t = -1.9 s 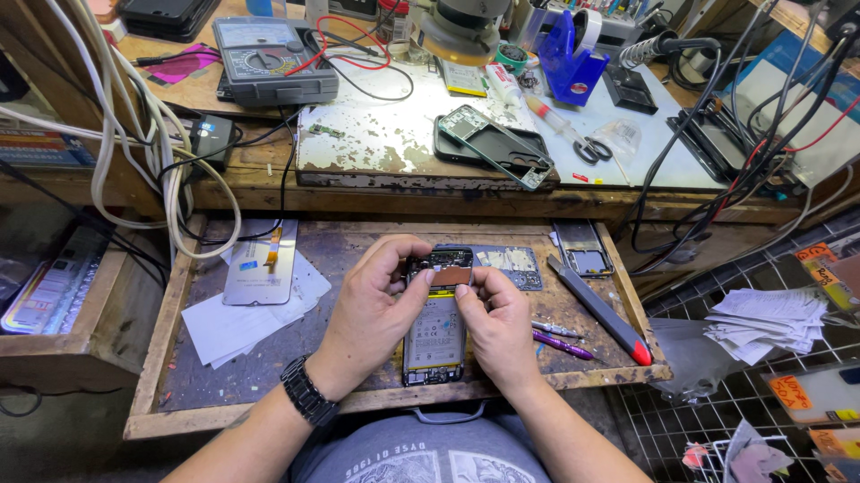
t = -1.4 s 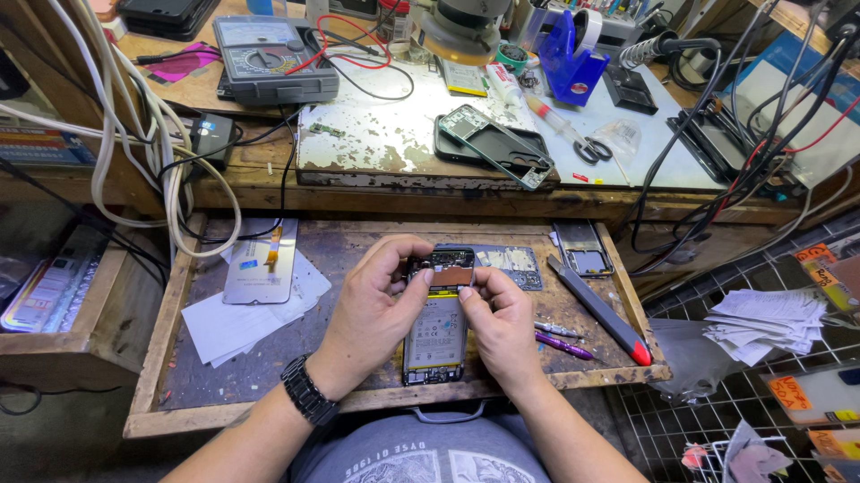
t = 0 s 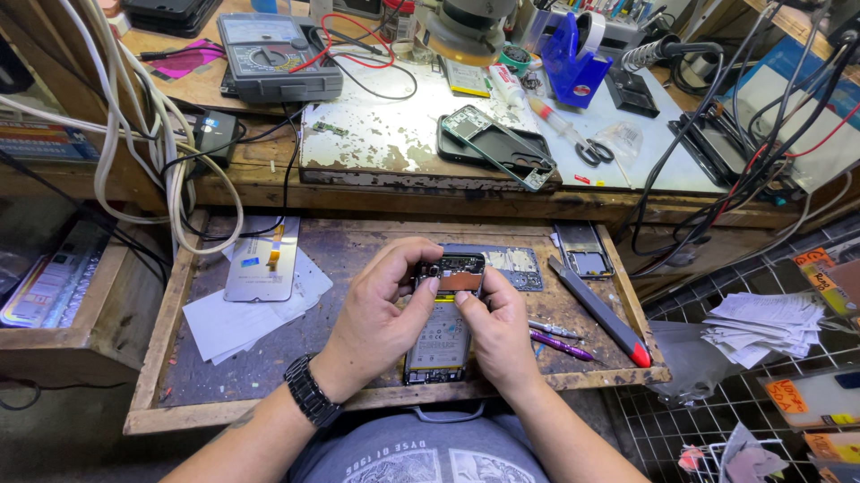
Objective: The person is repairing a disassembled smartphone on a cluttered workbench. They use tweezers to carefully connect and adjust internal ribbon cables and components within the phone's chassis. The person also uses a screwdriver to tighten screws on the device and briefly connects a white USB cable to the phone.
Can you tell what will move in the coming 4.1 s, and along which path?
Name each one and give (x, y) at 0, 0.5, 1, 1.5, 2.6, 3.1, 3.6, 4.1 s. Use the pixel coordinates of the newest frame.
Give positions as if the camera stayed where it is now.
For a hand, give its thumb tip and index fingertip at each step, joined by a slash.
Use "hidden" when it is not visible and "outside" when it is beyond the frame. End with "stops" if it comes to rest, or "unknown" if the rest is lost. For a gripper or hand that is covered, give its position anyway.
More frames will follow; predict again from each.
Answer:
opened smartphone with exposed circuit board: (441, 319) (440, 319) (440, 320) (443, 321) (477, 269) (395, 285) (433, 305) (429, 306)
left hand: (432, 283)/(436, 255) (432, 284)/(437, 254) (432, 288)/(439, 255) (438, 300)/(439, 258) (455, 265)/(451, 232) (386, 269)/(382, 227) (424, 291)/(426, 246) (429, 290)/(421, 246)
right hand: (459, 294)/(450, 276) (459, 289)/(450, 277) (459, 291)/(452, 279) (455, 295)/(453, 275) (486, 270)/(494, 248) (395, 263)/(399, 240) (434, 285)/(438, 262) (446, 291)/(440, 266)

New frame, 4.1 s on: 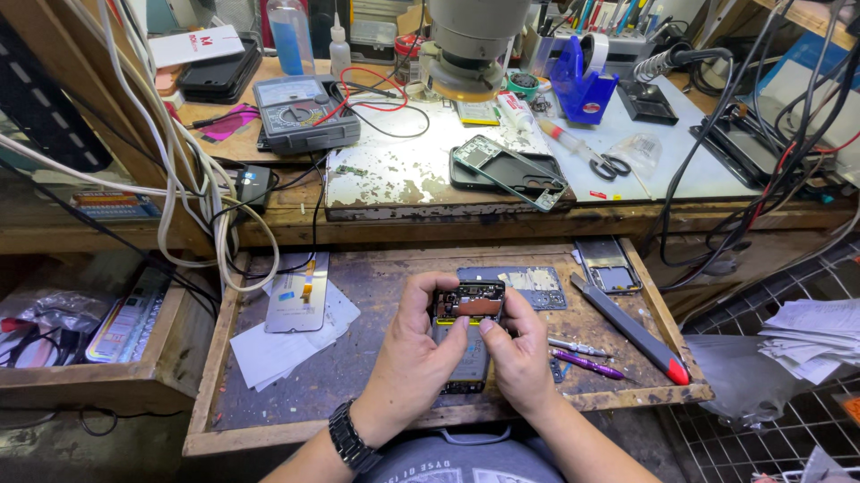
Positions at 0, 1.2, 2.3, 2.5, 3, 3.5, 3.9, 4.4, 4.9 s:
right hand: (482, 322)/(474, 298) (485, 323)/(482, 290) (486, 319)/(477, 291) (479, 314)/(472, 289) (476, 316)/(470, 296) (477, 315)/(470, 294) (478, 316)/(470, 295) (486, 320)/(481, 300) (491, 338)/(477, 314)

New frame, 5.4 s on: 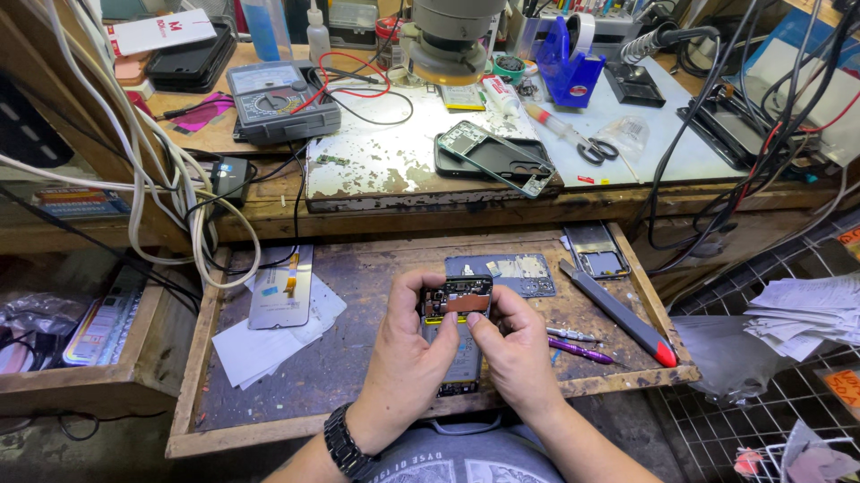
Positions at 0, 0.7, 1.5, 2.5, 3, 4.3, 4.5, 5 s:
thin dark tweezers: hidden hidden (503, 359) (497, 376) (504, 348) (507, 355) hidden hidden
left hand: (452, 317)/(438, 277) (462, 310)/(438, 274) (449, 310)/(439, 276) (454, 316)/(444, 281) (453, 316)/(443, 281) (453, 306)/(442, 273) (451, 300)/(439, 266) (460, 305)/(440, 266)
right hand: (469, 316)/(463, 299) (468, 310)/(464, 297) (475, 326)/(483, 306) (478, 332)/(481, 313) (476, 331)/(481, 315) (478, 330)/(481, 315) (475, 323)/(477, 310) (476, 321)/(484, 303)

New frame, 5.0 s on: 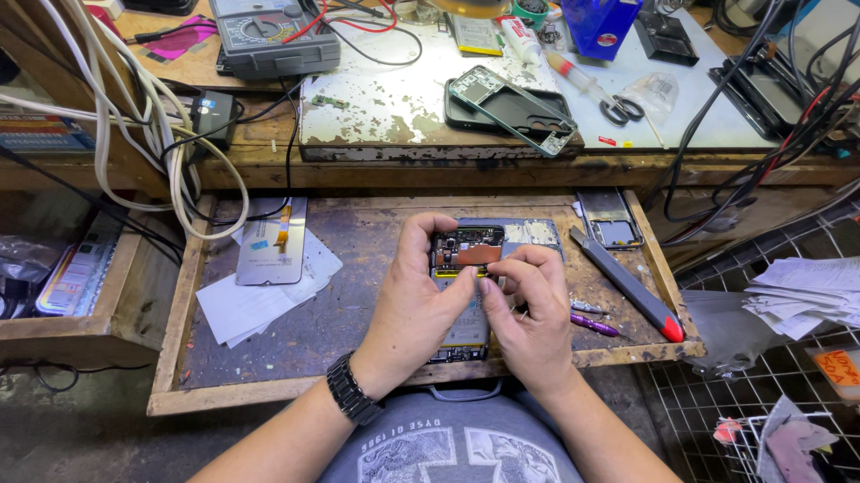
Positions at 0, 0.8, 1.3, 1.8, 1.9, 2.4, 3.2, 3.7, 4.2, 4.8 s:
opened smartphone with exposed circuit board: (465, 294) (469, 296) (471, 297) (470, 295) (470, 296) (469, 295) (468, 296) (467, 297) (470, 295) (474, 278)
left hand: (469, 268)/(450, 225) (474, 275)/(451, 232) (477, 277)/(452, 236) (475, 277)/(450, 233) (477, 278)/(450, 234) (479, 276)/(450, 231) (478, 275)/(448, 232) (478, 272)/(447, 231) (485, 275)/(450, 233) (463, 289)/(470, 251)
right hand: (484, 286)/(494, 267) (489, 271)/(507, 248) (485, 275)/(493, 249) (495, 284)/(494, 252) (491, 284)/(492, 253) (494, 279)/(497, 249) (490, 277)/(492, 255) (489, 276)/(487, 254) (491, 275)/(489, 259) (496, 266)/(493, 238)

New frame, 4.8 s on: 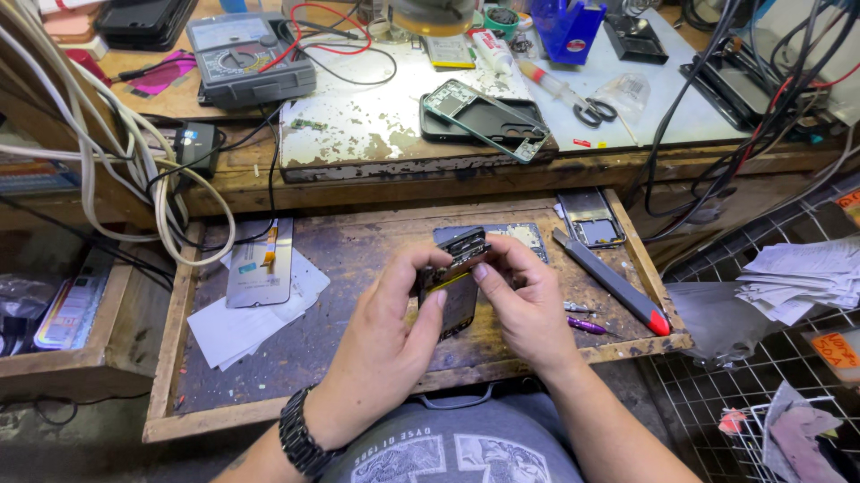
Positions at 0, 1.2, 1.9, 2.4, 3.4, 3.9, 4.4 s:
opened smartphone with exposed circuit board: (454, 284) (466, 304) (470, 316) (490, 335) (507, 363) (505, 358) (516, 310)
thin dark tweezers: hidden hidden (547, 303) hidden hidden (609, 377) (584, 362)
left hand: (441, 297)/(445, 259) (478, 349)/(476, 273) (487, 361)/(478, 281) (501, 378)/(495, 300) (498, 400)/(522, 332) (494, 402)/(516, 331) (506, 344)/(519, 277)
right hand: (478, 271)/(473, 244) (484, 272)/(467, 261) (514, 301)/(506, 287) (514, 356)/(506, 324) (524, 369)/(513, 343) (581, 374)/(590, 346) (557, 360)/(555, 332)

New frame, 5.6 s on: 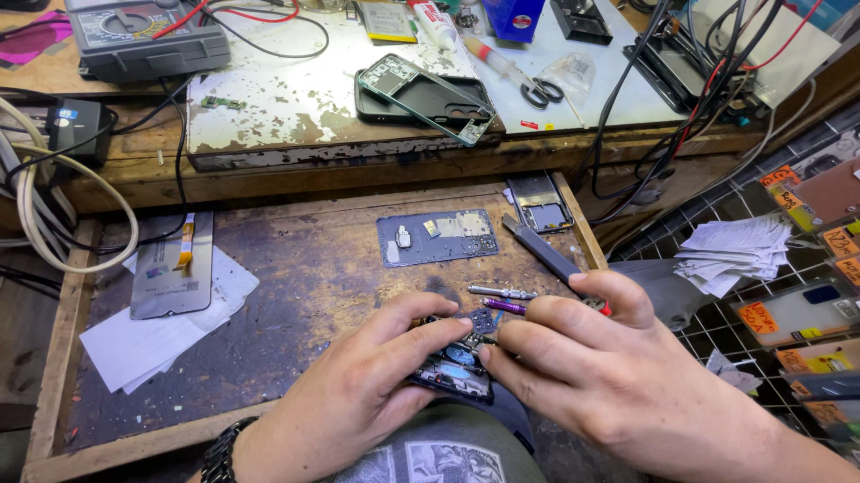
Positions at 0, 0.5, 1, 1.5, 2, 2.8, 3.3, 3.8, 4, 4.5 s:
opened smartphone with exposed circuit board: (451, 361) (452, 362) (449, 360) (450, 359) (450, 347) (468, 303) stops
left hand: (430, 404)/(467, 328) (431, 406)/(468, 332) (431, 406)/(467, 328) (433, 404)/(468, 327) (446, 383)/(469, 314) (469, 340)/(485, 271) stops
right hand: (549, 398)/(494, 353) (540, 413)/(497, 356) (526, 417)/(494, 353) (525, 419)/(496, 355) (536, 395)/(500, 346) (554, 335)/(504, 303) stops

